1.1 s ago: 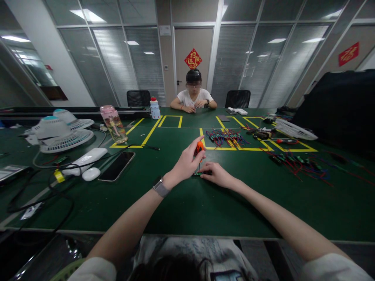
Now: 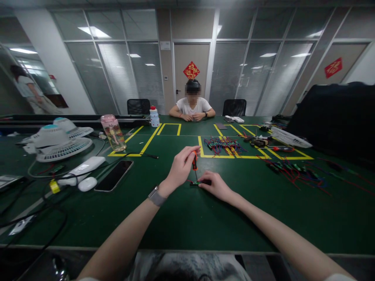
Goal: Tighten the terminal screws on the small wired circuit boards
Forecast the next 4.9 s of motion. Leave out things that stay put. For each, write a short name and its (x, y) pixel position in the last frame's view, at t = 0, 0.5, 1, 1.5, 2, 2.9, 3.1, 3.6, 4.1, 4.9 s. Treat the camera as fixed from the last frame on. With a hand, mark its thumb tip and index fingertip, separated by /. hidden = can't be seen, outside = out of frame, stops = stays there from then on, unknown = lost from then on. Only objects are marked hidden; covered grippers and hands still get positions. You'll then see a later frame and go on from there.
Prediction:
left hand: (195, 153)/(203, 148) (195, 153)/(202, 149) (197, 154)/(205, 149) (193, 152)/(200, 147) (194, 153)/(201, 146) (198, 158)/(205, 147) (202, 160)/(204, 152) (198, 157)/(199, 150) (201, 159)/(200, 153) (201, 160)/(205, 152)

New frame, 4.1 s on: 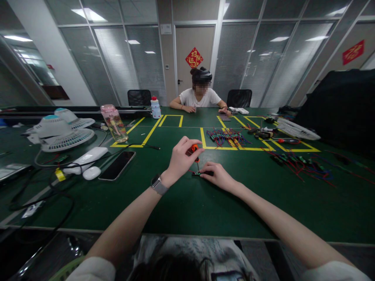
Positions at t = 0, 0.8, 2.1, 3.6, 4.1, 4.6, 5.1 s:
left hand: (203, 149)/(202, 144) (204, 151)/(207, 143) (203, 151)/(207, 144) (204, 154)/(210, 141) (206, 153)/(206, 144) (202, 147)/(203, 143) (199, 147)/(204, 136)

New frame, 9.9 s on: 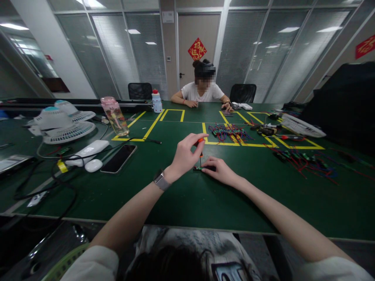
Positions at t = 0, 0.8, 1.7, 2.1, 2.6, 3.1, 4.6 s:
left hand: (204, 142)/(209, 138) (202, 142)/(208, 132) (200, 141)/(205, 130) (200, 140)/(207, 131) (203, 144)/(208, 132) (203, 143)/(207, 134) (205, 143)/(208, 140)

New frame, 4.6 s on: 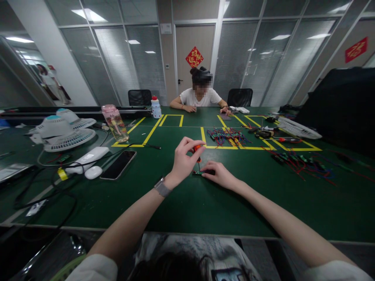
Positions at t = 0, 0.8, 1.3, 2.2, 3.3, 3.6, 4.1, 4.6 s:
left hand: (203, 148)/(206, 144) (197, 146)/(204, 135) (199, 147)/(204, 134) (197, 145)/(203, 135) (202, 146)/(207, 138) (200, 144)/(204, 142) (206, 149)/(204, 146) (206, 149)/(205, 146)

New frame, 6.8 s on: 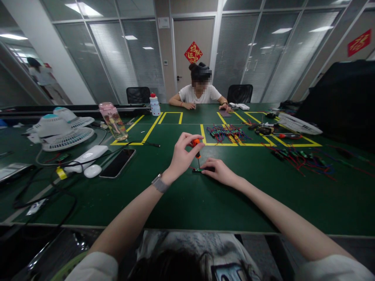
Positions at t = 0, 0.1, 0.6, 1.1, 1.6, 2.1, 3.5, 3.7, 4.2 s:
left hand: (202, 144)/(204, 140) (202, 143)/(203, 139) (201, 144)/(205, 138) (200, 143)/(203, 137) (202, 146)/(204, 137) (197, 143)/(201, 133) (197, 146)/(198, 130) (196, 146)/(197, 131) (201, 148)/(202, 134)

